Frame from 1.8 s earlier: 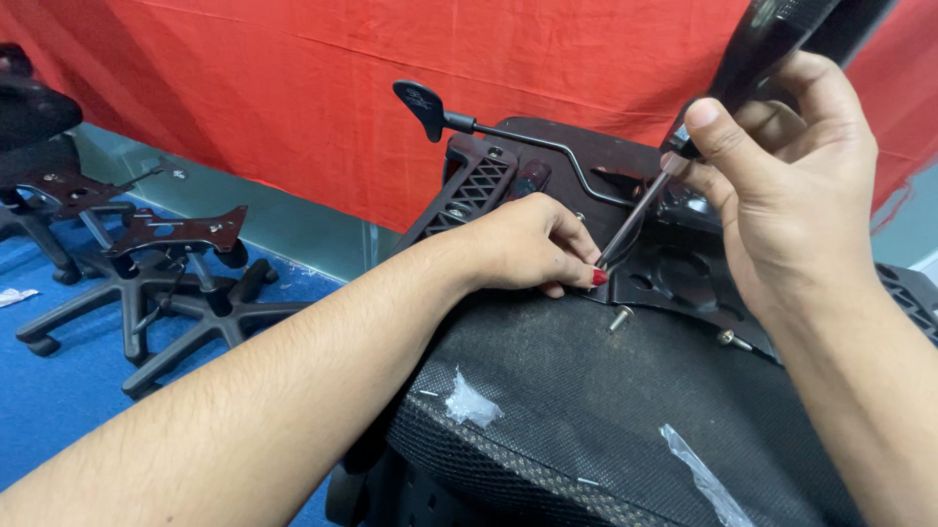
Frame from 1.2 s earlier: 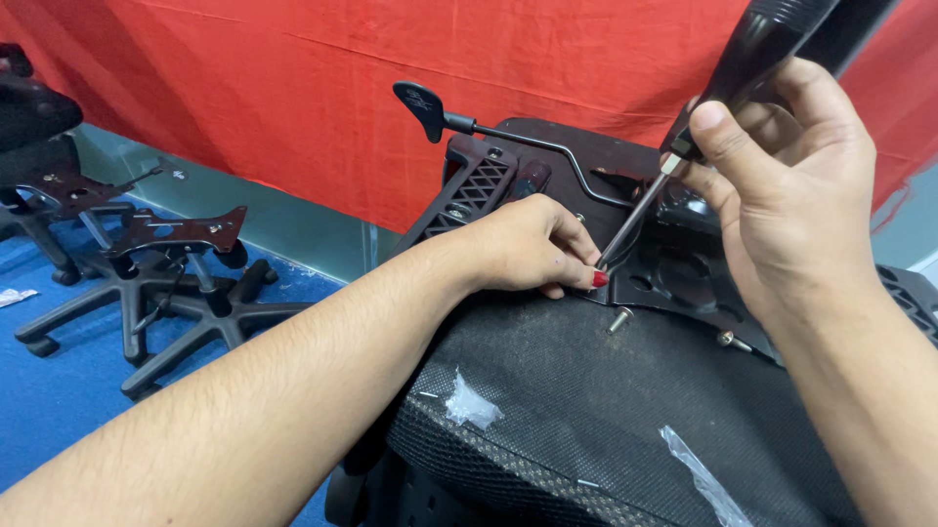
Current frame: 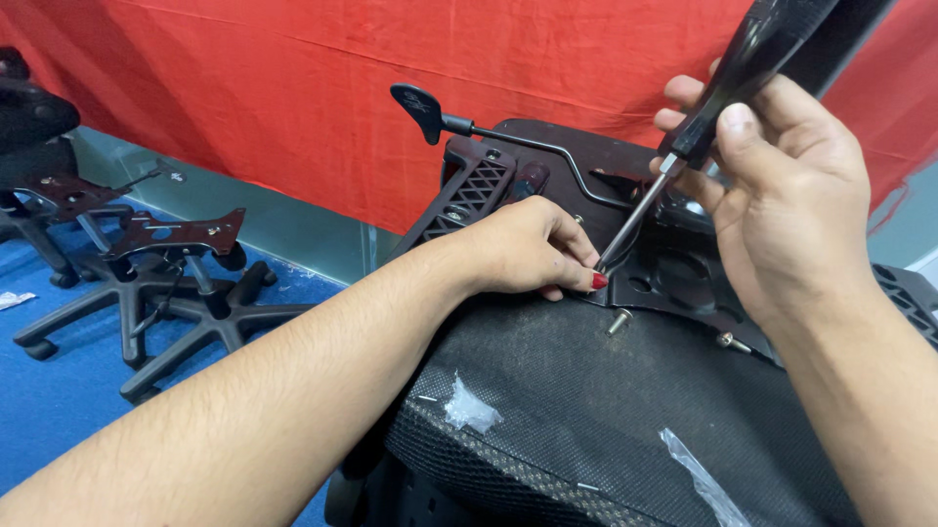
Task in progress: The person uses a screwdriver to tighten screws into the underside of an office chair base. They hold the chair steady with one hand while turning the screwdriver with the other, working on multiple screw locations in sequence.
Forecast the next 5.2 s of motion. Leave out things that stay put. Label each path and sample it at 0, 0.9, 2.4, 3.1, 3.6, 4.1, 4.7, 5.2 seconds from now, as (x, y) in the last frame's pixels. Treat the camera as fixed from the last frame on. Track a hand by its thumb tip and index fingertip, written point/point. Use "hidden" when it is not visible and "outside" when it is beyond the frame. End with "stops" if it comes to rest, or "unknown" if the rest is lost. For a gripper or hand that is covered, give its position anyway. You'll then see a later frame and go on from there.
black-handled screwdriver: (703, 120) (702, 119) (706, 123) (710, 114) (689, 111) (706, 117) (716, 124) (701, 144)
left hand: (594, 286)/(595, 278) (581, 258)/(602, 256) (577, 255)/(601, 256) (609, 288)/(594, 270) (594, 304)/(582, 280) stops
right hand: (735, 104)/(713, 77) (696, 105)/(721, 58) (667, 131)/(695, 73) (689, 123)/(701, 79) (701, 118)/(686, 77) (731, 107)/(705, 81) (732, 103)/(712, 81) (695, 123)/(710, 117)

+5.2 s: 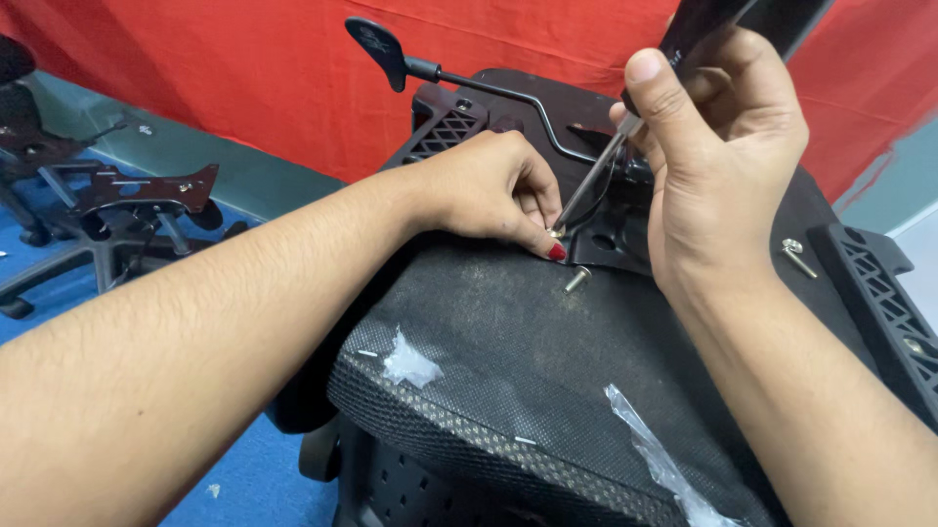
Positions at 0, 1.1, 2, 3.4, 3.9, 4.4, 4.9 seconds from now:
black-handled screwdriver: (657, 85) (676, 67) (682, 73) (680, 83) (680, 82) (694, 89) (677, 82)
right hand: (649, 60)/(668, 55) (693, 77)/(665, 44) (680, 77)/(734, 8) (679, 70)/(715, 27) (705, 63)/(708, 40) (724, 63)/(711, 30) (726, 46)/(695, 41)

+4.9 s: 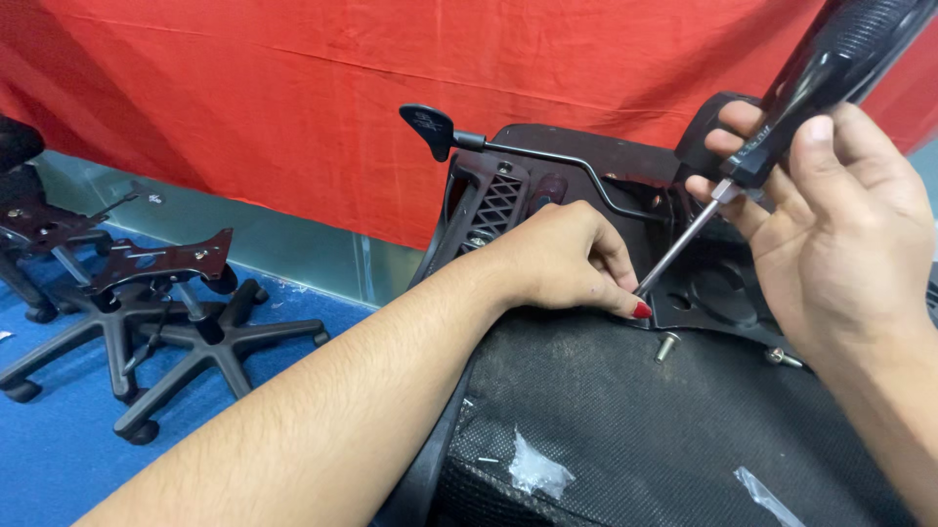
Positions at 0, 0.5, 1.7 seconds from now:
right hand: (816, 117)/(775, 111) (754, 141)/(798, 85) (758, 151)/(774, 88)

